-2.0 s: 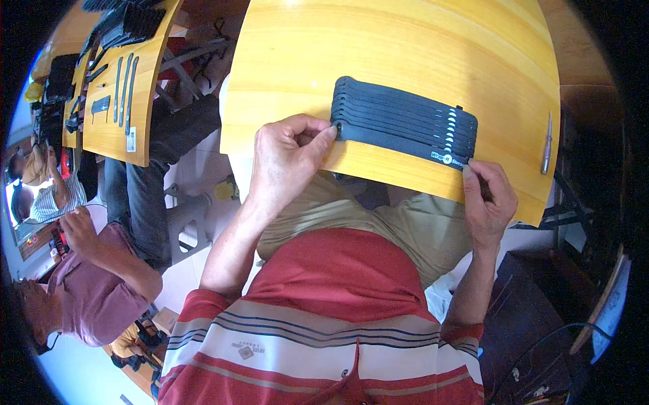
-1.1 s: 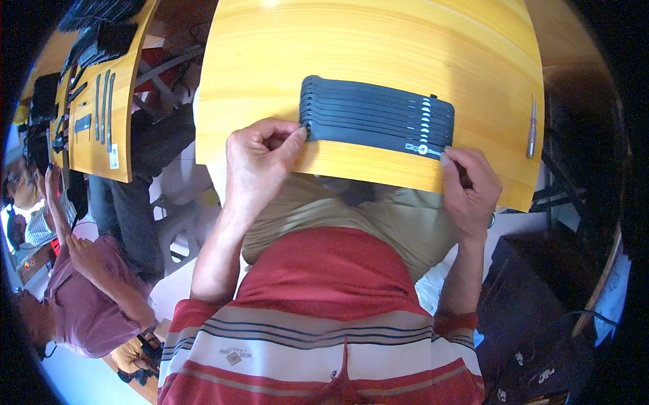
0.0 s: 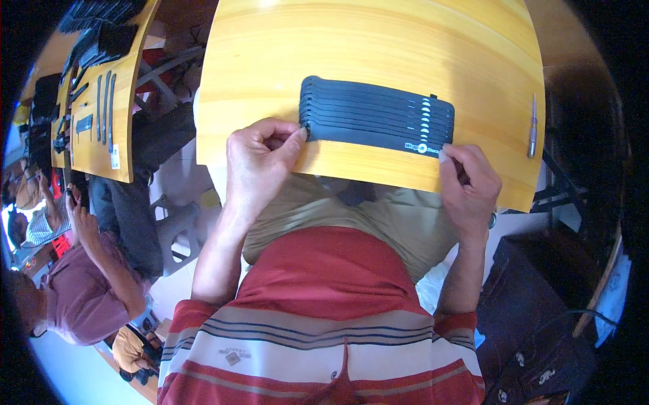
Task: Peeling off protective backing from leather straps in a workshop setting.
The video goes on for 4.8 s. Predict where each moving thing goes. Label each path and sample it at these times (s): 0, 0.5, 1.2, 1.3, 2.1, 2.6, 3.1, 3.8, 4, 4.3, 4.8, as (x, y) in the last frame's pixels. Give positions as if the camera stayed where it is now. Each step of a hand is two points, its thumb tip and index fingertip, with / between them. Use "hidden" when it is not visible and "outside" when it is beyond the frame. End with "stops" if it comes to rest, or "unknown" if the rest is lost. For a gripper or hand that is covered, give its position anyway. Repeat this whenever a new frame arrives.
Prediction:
left hand: (300, 132)/(298, 137) (300, 134)/(299, 136) (298, 135)/(296, 136) (298, 134)/(297, 135) (298, 133)/(291, 131) (346, 167)/(347, 135) (353, 181)/(349, 128) (308, 147)/(297, 113) (313, 127)/(302, 103) (305, 118)/(305, 98) (311, 85)/(306, 79)
right hand: (446, 156)/(448, 153) (446, 157)/(447, 151) (445, 156)/(446, 151) (445, 157)/(445, 151) (460, 160)/(458, 150) (465, 146)/(483, 116) (403, 174)/(412, 145) (418, 167)/(433, 145) (420, 159)/(434, 139) (413, 154)/(430, 131) (355, 121)/(358, 93)

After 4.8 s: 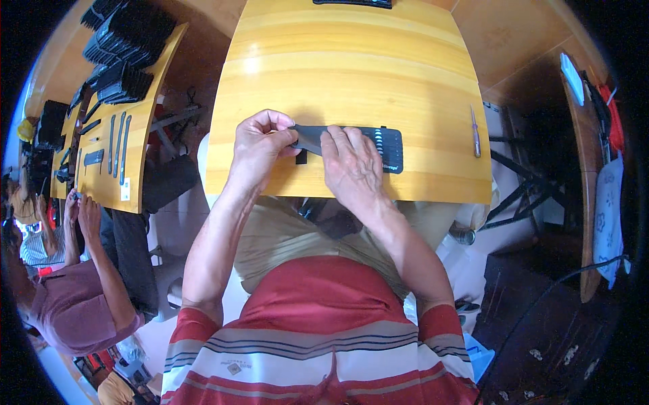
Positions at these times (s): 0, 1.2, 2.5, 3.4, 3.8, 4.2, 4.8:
sheet of overlapping black straps: (346, 147) (395, 111) (388, 95) (379, 43) (361, 49) (367, 46) outside
left hand: (294, 130)/(290, 125) (295, 137)/(291, 132) (323, 68)/(315, 58) stops
right hand: (327, 155)/(328, 134) (383, 118)/(384, 95) (390, 112)/(381, 86) (386, 56)/(374, 36) (359, 39)/(363, 29) (360, 63)/(356, 39) (364, 8)/outside

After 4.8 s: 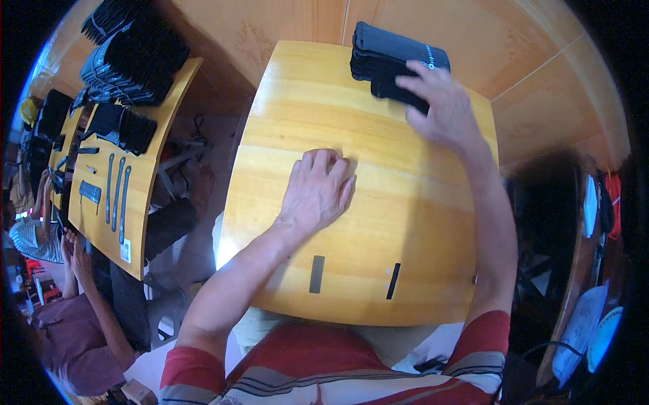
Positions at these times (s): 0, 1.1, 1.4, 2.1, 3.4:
sheet of overlapping black straps: (414, 89) (401, 50) (398, 49) stops
right hand: (414, 109)/(403, 81) (388, 56)/(378, 35) (379, 57)/(374, 34) (391, 60)/(389, 35) (444, 69)/(441, 56)

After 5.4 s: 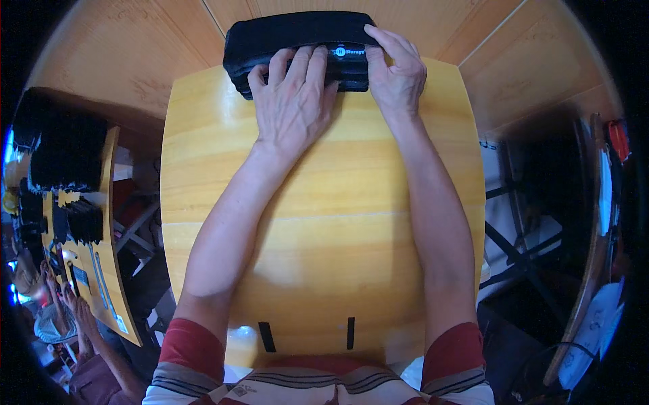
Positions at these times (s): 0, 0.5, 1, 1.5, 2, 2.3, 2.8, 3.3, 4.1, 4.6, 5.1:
left hand: (332, 85)/(322, 48) (329, 83)/(322, 50) (312, 65)/(302, 33) (299, 64)/(272, 36) (302, 64)/(274, 39) (300, 67)/(272, 37) (291, 62)/(259, 33) (254, 56)/(211, 49) (257, 213)/(248, 193) (268, 206)/(262, 194) (268, 208)/(256, 192)
right hand: (371, 46)/(367, 29) (372, 49)/(365, 30) (370, 50)/(365, 31) (357, 51)/(362, 35) (353, 52)/(362, 37) (353, 52)/(363, 35) (368, 45)/(382, 31) (376, 40)/(387, 31) (384, 85)/(403, 68) (308, 386)/(304, 377) (390, 348)/(389, 341)

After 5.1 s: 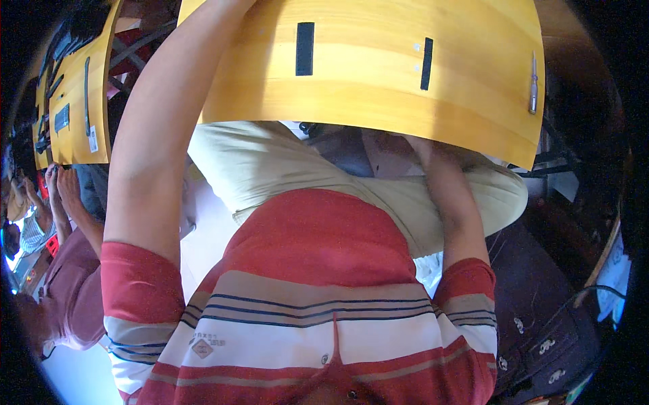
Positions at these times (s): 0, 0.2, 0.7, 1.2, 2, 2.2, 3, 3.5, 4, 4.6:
bundle of black straps: hidden hidden hidden hidden (364, 137) (363, 139) (372, 151) (366, 152) stops
left hand: outside outside outside outside (363, 125)/(365, 123) (363, 126)/(361, 120) (369, 128)/(367, 129) (365, 110)/(371, 118) (360, 106)/(360, 105) (359, 113)/(357, 109)
right hand: (421, 196)/(419, 188) (403, 178)/(401, 169) (382, 146)/(380, 137) (360, 131)/(360, 125) (362, 133)/(369, 124) (364, 134)/(368, 125) (370, 113)/(374, 109) (366, 111)/(374, 103) (366, 114)/(370, 108) (360, 139)/(359, 136)

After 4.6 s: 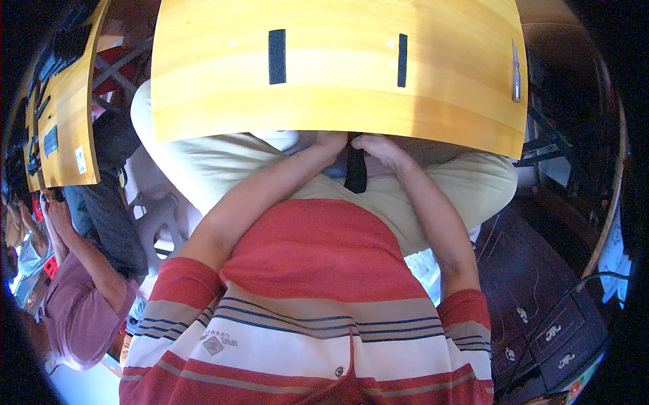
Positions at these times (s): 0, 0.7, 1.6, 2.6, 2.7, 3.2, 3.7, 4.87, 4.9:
bundle of black straps: (356, 158) (358, 159) (351, 144) (317, 134) (317, 133) (340, 137) (363, 132) (327, 163) (326, 164)
left hand: (348, 119)/(346, 116) (346, 118)/(343, 116) (350, 142)/(352, 134) (324, 134)/(325, 128) (322, 130)/(323, 123) (333, 143)/(336, 137) (357, 142)/(351, 129) (322, 165)/(333, 146) (316, 161)/(333, 147)
right hand: (350, 145)/(348, 142) (346, 158)/(344, 142) (353, 149)/(355, 132) (436, 121)/(440, 107) (447, 116)/(451, 103) (408, 132)/(414, 115) (389, 130)/(388, 128) (381, 175)/(373, 159) (382, 177)/(372, 162)

